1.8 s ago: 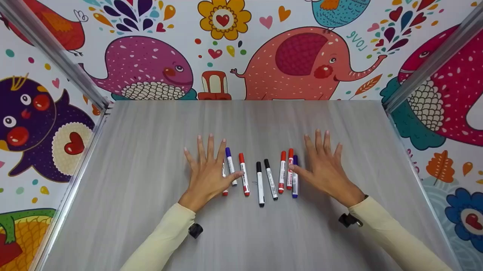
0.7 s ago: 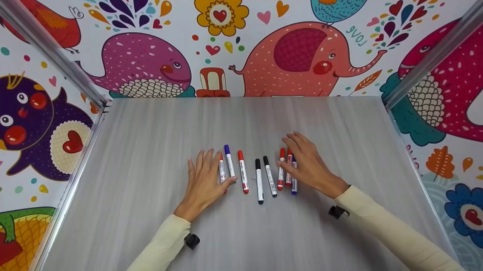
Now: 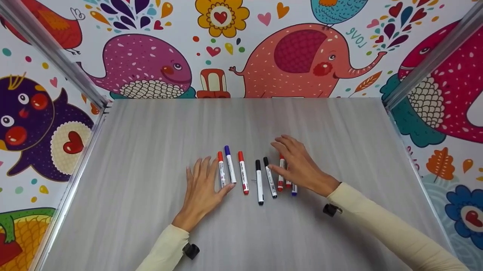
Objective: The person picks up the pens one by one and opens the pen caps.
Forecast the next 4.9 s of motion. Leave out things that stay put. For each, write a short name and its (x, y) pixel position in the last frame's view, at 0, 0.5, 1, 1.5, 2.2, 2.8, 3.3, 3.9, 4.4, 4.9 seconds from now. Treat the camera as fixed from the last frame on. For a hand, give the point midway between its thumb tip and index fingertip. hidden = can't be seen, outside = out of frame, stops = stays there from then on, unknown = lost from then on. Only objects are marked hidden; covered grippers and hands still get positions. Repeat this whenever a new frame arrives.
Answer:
left hand: (226, 175) (226, 180) (225, 185) (222, 189) stops
right hand: (269, 159) (262, 162) (255, 165) (247, 167) (237, 169) (230, 169) (224, 163) (217, 166) (217, 166) (218, 162)

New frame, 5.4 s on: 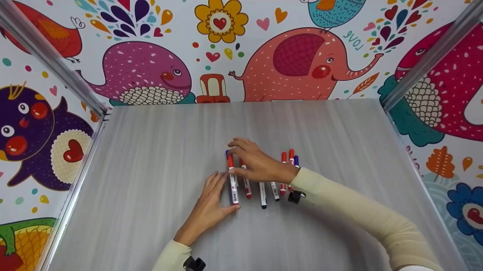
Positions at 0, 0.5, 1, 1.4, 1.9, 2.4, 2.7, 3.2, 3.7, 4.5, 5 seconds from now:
white marker with red end: (233, 180) (246, 183) (258, 181) (259, 173) (265, 174) (268, 173) (267, 175) (265, 176) (265, 177) (268, 177) (271, 177)
red marker cap: (230, 160) (244, 161) (263, 159) (271, 157) (278, 163) (282, 166) (280, 169) (280, 173) (277, 177) stops
left hand: (233, 193) (248, 194) (259, 193) (262, 182) (266, 180) (270, 180) (268, 183) (268, 182) (267, 182) (273, 183) (272, 181)
right hand: (227, 167) (241, 166) (259, 163) (268, 162) (276, 168) (278, 167) (275, 172) (274, 177) (271, 183) stops

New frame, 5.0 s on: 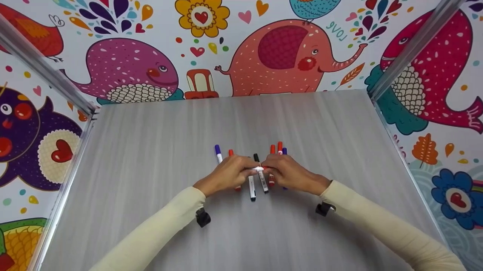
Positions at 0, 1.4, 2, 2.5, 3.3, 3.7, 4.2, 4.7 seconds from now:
white marker with red end: (257, 169) (243, 166) (235, 166) (227, 165) (209, 166) (203, 165) (197, 164) (192, 162)
red marker cap: (266, 169) (276, 160) (281, 158) (284, 155) (297, 151) (302, 151) (308, 150) (311, 151)
left hand: (259, 174) (248, 171) (238, 170) (229, 170) (213, 170) (207, 169) (201, 167) (196, 166)
right hand: (261, 174) (271, 165) (276, 164) (280, 160) (293, 157) (298, 157) (305, 156) (309, 157)

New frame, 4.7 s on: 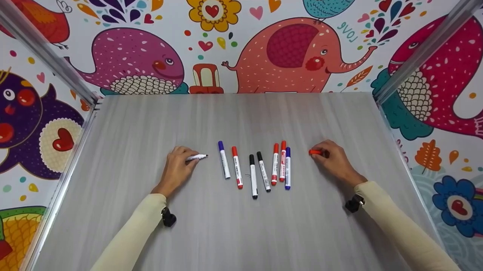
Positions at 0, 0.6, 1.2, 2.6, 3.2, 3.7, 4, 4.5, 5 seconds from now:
white marker with red end: (195, 157) (193, 157) (192, 157) (184, 161) stops
left hand: (198, 161) (197, 161) (195, 158) (214, 172) (219, 177) (221, 178) (224, 178) (225, 176) (227, 174)
right hand: (312, 158) (312, 158) (311, 157) (277, 149) (262, 150) (249, 153) (243, 154) (234, 154) (227, 155)

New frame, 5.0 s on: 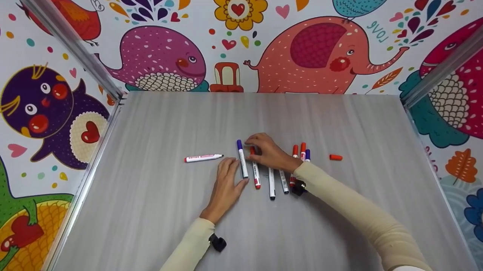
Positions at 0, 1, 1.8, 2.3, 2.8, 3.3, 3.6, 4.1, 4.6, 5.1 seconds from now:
white marker with blue tip: (242, 160) (243, 160) (256, 164) (265, 169) (269, 174) (271, 176) (268, 174) (269, 177) stops
blue marker cap: (239, 145) (241, 145) (256, 145) (265, 148) (271, 152) (274, 154) (279, 158) (283, 168) (284, 173) (284, 179)
left hand: (244, 174) (246, 172) (254, 174) (263, 179) (270, 185) (272, 188) (272, 185) stops
right hand: (245, 155) (239, 151) (253, 149) (262, 151) (267, 155) (268, 160) (272, 164) (277, 173) (277, 180) (276, 186)

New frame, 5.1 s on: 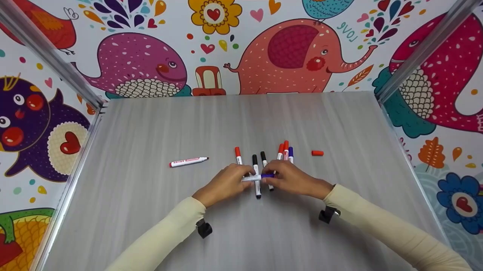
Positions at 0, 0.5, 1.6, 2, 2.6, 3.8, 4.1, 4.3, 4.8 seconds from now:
white marker with blue tip: (253, 178) (253, 177) (255, 175) (249, 168) (243, 175) (223, 172) (218, 173) (215, 173) (208, 174)
blue marker cap: (268, 176) (268, 175) (267, 174) (280, 160) (277, 167) (287, 162) (291, 161) (295, 161) (301, 163)
left hand: (255, 184) (256, 182) (255, 178) (249, 174) (245, 179) (224, 177) (218, 178) (215, 178) (209, 179)
right hand: (261, 184) (260, 185) (259, 181) (272, 168) (270, 174) (283, 168) (288, 167) (292, 167) (297, 169)

